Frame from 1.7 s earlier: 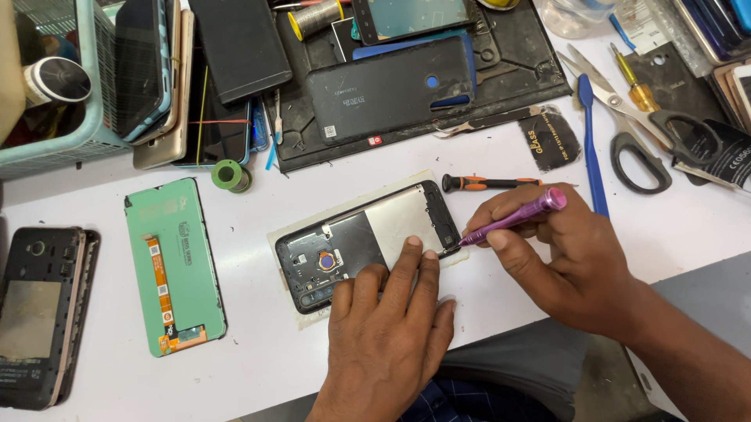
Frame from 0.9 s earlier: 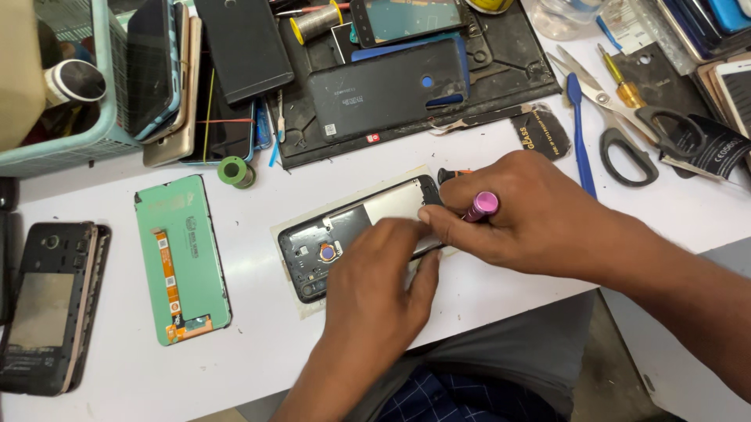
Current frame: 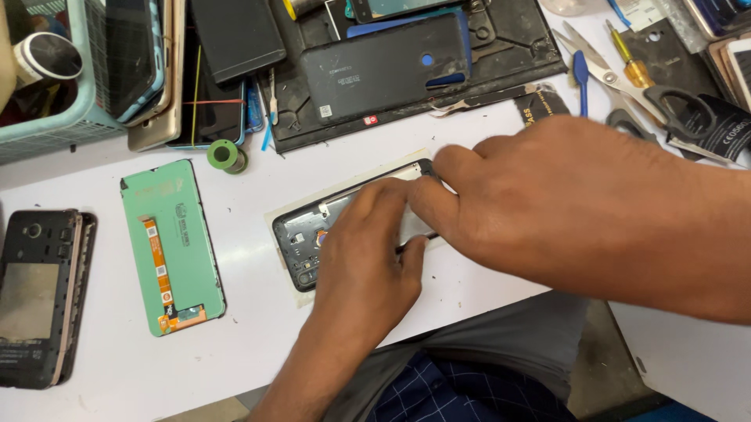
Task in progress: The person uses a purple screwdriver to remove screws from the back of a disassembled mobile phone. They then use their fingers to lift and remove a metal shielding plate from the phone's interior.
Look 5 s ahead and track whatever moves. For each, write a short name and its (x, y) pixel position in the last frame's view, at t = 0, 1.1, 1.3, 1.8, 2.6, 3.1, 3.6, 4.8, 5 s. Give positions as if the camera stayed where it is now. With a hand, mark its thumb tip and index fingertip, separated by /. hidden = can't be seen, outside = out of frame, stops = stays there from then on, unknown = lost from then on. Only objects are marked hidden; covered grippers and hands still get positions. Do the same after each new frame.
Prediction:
purple screwdriver: hidden hidden hidden hidden hidden hidden (466, 270) (511, 216) (507, 212)
left hand: (418, 242)/(412, 191) (417, 241)/(419, 220) (415, 240)/(418, 221) (418, 239)/(419, 224) (417, 237)/(419, 224) (415, 239)/(420, 219) (397, 267)/(359, 175) (357, 269)/(280, 173) (316, 262)/(248, 198)
right hand: (522, 229)/(446, 193) (548, 229)/(527, 220) (552, 238)/(522, 221) (533, 241)/(515, 229) (534, 240)/(516, 225) (531, 242)/(521, 231) (469, 281)/(464, 251) (492, 230)/(501, 216) (489, 222)/(497, 216)

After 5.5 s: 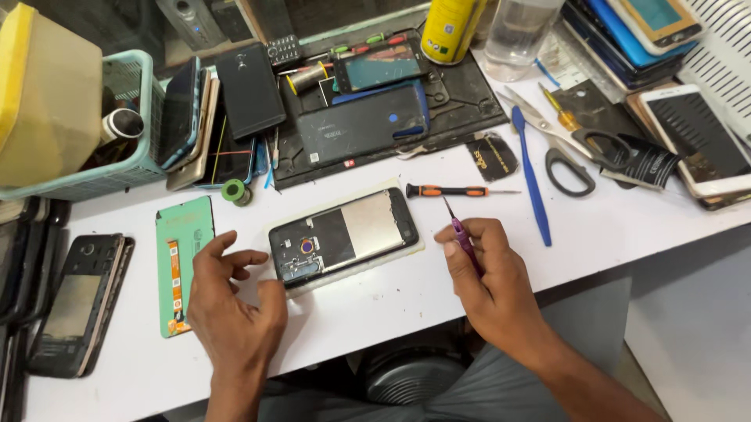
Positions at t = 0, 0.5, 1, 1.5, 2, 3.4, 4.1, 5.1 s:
purple screwdriver: (462, 237) (532, 76) (505, 93) (515, 94) (535, 68) (482, 117) (347, 238) (416, 174)
left hand: (263, 283)/(233, 237) (260, 300)/(226, 257) (262, 306)/(227, 262) (261, 295)/(233, 243) (265, 297)/(241, 247) (269, 297)/(249, 245) (275, 295)/(261, 252) (301, 294)/(277, 245)
right hand: (449, 248)/(449, 240) (518, 101)/(516, 87) (508, 109)/(509, 98) (510, 98)/(514, 94) (520, 108)/(527, 109) (463, 137)/(470, 142) (348, 248)/(346, 239) (420, 203)/(405, 168)

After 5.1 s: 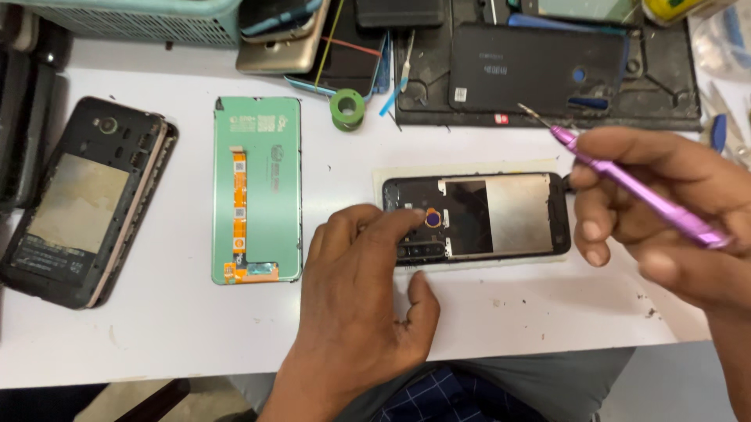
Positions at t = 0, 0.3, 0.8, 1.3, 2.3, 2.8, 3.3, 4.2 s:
purple screwdriver: (622, 178) (607, 169) (534, 199) (527, 200) (494, 177) (491, 181) (469, 206) hidden
left hand: (412, 279)/(410, 213) (450, 271)/(414, 177) (456, 263)/(407, 170) (457, 265)/(407, 170) (492, 203)/(486, 180) (481, 211)/(488, 187) (475, 236)/(466, 192) (454, 261)/(432, 151)
right hand: (616, 218)/(599, 161) (581, 182)/(561, 164) (493, 217)/(480, 206) (485, 222)/(471, 208) (563, 219)/(526, 145) (508, 201)/(526, 160) (502, 224)/(502, 177) (520, 221)/(498, 183)

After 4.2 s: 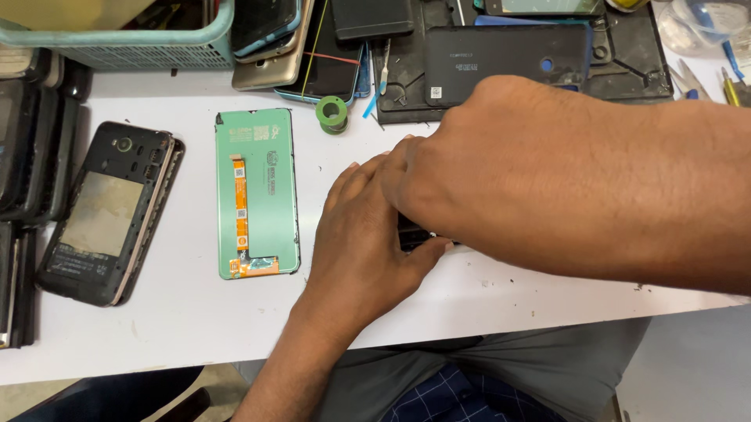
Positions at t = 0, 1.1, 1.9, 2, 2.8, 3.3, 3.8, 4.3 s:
purple screwdriver: hidden hidden outside (738, 64) (654, 70) (653, 72) (650, 76) (695, 65)
left hand: (444, 248)/(413, 146) (444, 245)/(410, 147) (436, 247)/(403, 144) (432, 240)/(395, 147) (370, 219)/(361, 146) (360, 219)/(352, 149) (362, 219)/(362, 153) (393, 227)/(404, 173)
right hand: (496, 203)/(473, 169) (486, 216)/(475, 200) (722, 60)/(733, 42) (708, 81)/(720, 61) (645, 93)/(656, 69) (650, 90)/(661, 69) (647, 91)/(660, 71) (673, 85)/(686, 82)

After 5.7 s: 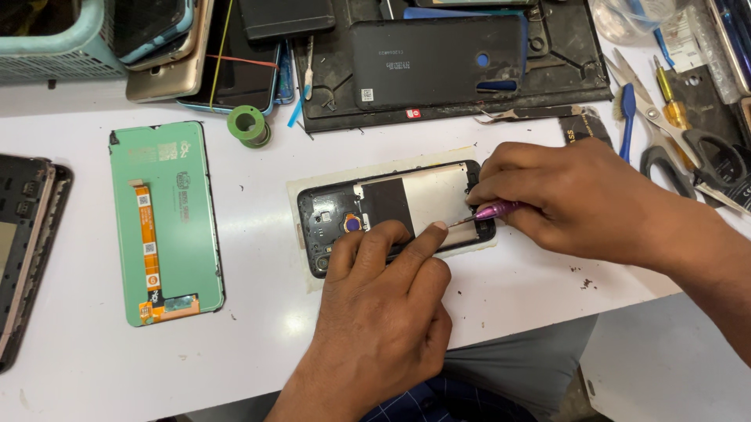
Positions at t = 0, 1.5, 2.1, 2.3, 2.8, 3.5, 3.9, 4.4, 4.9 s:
purple screwdriver: (500, 209) (578, 148) (561, 199) (553, 197) (541, 192) (511, 182) (526, 178) (502, 184) hidden
left hand: (431, 302)/(433, 281) (459, 289)/(461, 228) (462, 281)/(460, 227) (462, 281)/(460, 226) (463, 280)/(461, 227) (547, 212)/(523, 169) (535, 202)/(525, 185) (509, 207)/(499, 175) (454, 242)/(444, 185)
right hand: (498, 216)/(479, 200) (570, 191)/(568, 139) (524, 211)/(509, 195) (513, 211)/(502, 196) (499, 208)/(496, 193) (465, 207)/(503, 192) (578, 202)/(540, 144) (515, 204)/(557, 164) (543, 192)/(517, 163)

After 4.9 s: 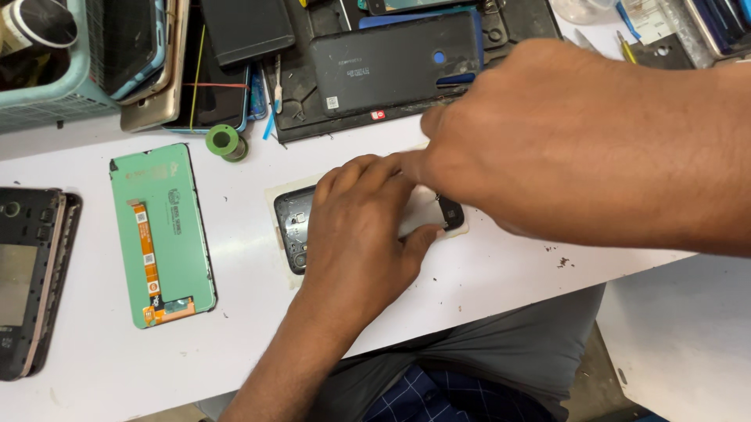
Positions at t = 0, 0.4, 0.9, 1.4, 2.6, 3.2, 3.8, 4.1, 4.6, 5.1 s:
purple screwdriver: hidden hidden hidden hidden (572, 35) (574, 48) (553, 53) (566, 51) (477, 167) (462, 166)
left hand: (432, 233)/(415, 179) (433, 233)/(418, 192) (433, 231)/(419, 200) (431, 231)/(418, 199) (430, 237)/(414, 186) (431, 238)/(413, 187) (430, 239)/(413, 187) (433, 236)/(413, 180) (426, 225)/(405, 169) (432, 198)/(436, 180)
right hand: (503, 177)/(477, 151) (501, 190)/(494, 162) (541, 198)/(498, 170) (537, 213)/(501, 192) (565, 60)/(567, 40) (578, 68)/(571, 43) (559, 71)/(565, 47) (552, 81)/(568, 89) (465, 190)/(466, 192) (455, 184)/(447, 197)

